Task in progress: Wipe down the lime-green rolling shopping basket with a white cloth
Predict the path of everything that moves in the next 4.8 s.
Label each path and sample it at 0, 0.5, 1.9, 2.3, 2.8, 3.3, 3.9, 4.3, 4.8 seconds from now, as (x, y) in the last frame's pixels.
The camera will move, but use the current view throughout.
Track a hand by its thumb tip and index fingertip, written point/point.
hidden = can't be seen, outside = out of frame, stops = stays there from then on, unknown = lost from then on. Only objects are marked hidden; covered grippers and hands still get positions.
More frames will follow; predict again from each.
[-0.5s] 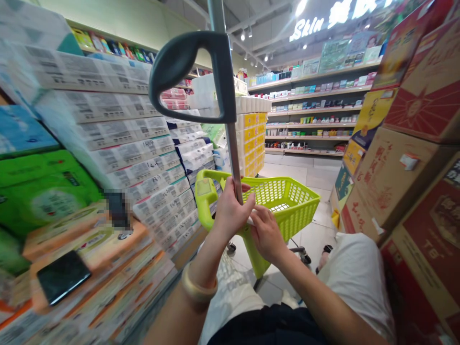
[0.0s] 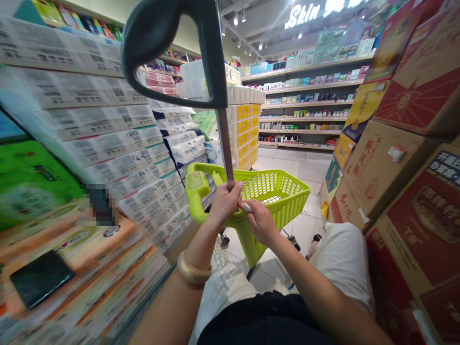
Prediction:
white cloth: (246, 207) (247, 207) (249, 212) (244, 215) (244, 216) (252, 211) (247, 212) (253, 212) (256, 213)
right hand: (250, 213)/(241, 208) (249, 210)/(242, 212) (250, 215)/(242, 211) (245, 220)/(237, 210) (248, 220)/(240, 209) (258, 220)/(249, 205) (252, 218)/(240, 211) (256, 216)/(247, 210) (255, 221)/(248, 210)

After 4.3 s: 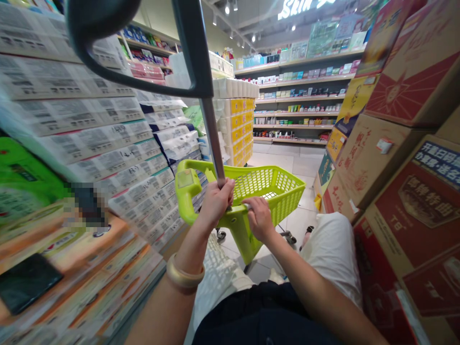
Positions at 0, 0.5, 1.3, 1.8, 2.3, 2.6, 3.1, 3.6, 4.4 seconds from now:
white cloth: (247, 206) (250, 207) (231, 206) (228, 203) (241, 203) (253, 204) (247, 206) (241, 207) (258, 206)
left hand: (239, 180)/(228, 194) (236, 181)/(225, 198) (227, 177)/(215, 191) (212, 186)/(191, 168) (235, 211)/(234, 205) stops
right hand: (250, 210)/(241, 204) (249, 215)/(242, 204) (236, 213)/(226, 203) (232, 208)/(226, 199) (244, 208)/(238, 200) (255, 209)/(248, 200) (249, 211)/(243, 202) (243, 211)/(237, 204) (258, 209)/(252, 205)

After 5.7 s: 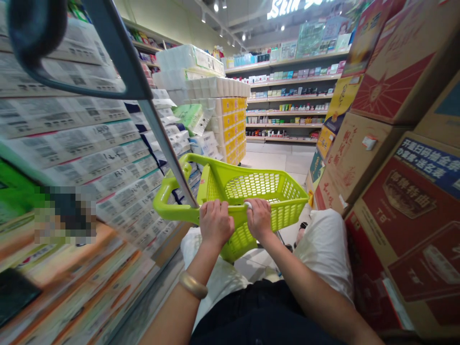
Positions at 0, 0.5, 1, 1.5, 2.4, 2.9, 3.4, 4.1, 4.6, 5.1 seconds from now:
white cloth: (248, 204) (248, 206) (248, 206) (244, 206) (238, 208) (256, 204) (256, 208) (237, 210) (269, 205) (281, 207)
left hand: (227, 215)/(228, 209) (227, 215)/(228, 209) (228, 215)/(228, 210) (227, 215)/(228, 210) (228, 214)/(228, 210) (226, 215)/(227, 210) (225, 214)/(227, 209) (225, 214)/(227, 211) (221, 211)/(224, 206) (211, 204)/(215, 197)
right hand: (247, 209)/(242, 203) (249, 211)/(243, 202) (248, 210)/(241, 202) (246, 211)/(240, 202) (243, 211)/(235, 203) (257, 209)/(250, 202) (259, 212)/(252, 203) (239, 215)/(232, 206) (270, 208)/(265, 202) (282, 211)/(277, 203)

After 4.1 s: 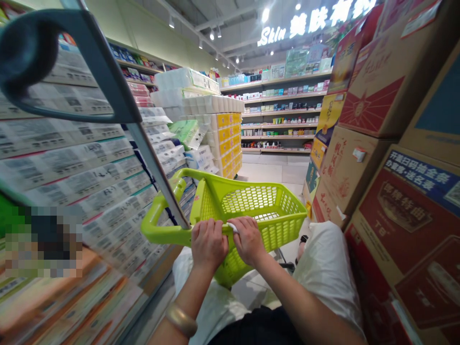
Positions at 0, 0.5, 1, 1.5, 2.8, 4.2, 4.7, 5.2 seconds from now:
lime-green rolling shopping basket: (231, 220) (232, 218) (233, 215) (234, 216) (235, 214) stops
white cloth: (233, 228) (266, 221) (278, 223) (270, 235) (254, 232) (244, 232) (267, 238) (262, 235)
left hand: (220, 233)/(222, 229) (216, 230)/(219, 224) (205, 222)/(209, 214) (239, 241)/(242, 221) (236, 241)/(239, 224) (236, 240)/(239, 226) (237, 242)/(239, 225) (234, 239)/(238, 223)
right hand: (235, 233)/(228, 223) (268, 224)/(262, 217) (280, 226)/(275, 218) (272, 238)/(266, 228) (259, 234)/(254, 230) (251, 234)/(246, 230) (274, 242)/(266, 234) (269, 238)/(261, 232)

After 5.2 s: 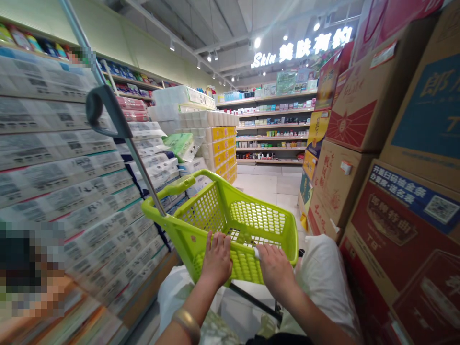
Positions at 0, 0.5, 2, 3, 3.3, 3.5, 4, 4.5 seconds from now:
lime-green rolling shopping basket: (229, 228) (229, 227) (230, 225) (239, 222) (241, 221) (241, 220) (239, 221) (237, 223)
white cloth: (257, 253) (235, 244) (231, 244) (270, 257) (242, 243) (233, 241) (241, 249) (254, 259)
left hand: (226, 258)/(231, 240) (228, 256)/(231, 240) (227, 254)/(229, 239) (231, 249)/(233, 233) (229, 245)/(231, 232) (226, 244)/(229, 233) (225, 248)/(227, 234) (225, 248)/(228, 234)
right hand: (264, 256)/(256, 249) (242, 250)/(236, 245) (239, 249)/(234, 245) (277, 262)/(269, 252) (249, 251)/(245, 247) (242, 247)/(238, 244) (249, 257)/(243, 252) (260, 267)/(252, 255)

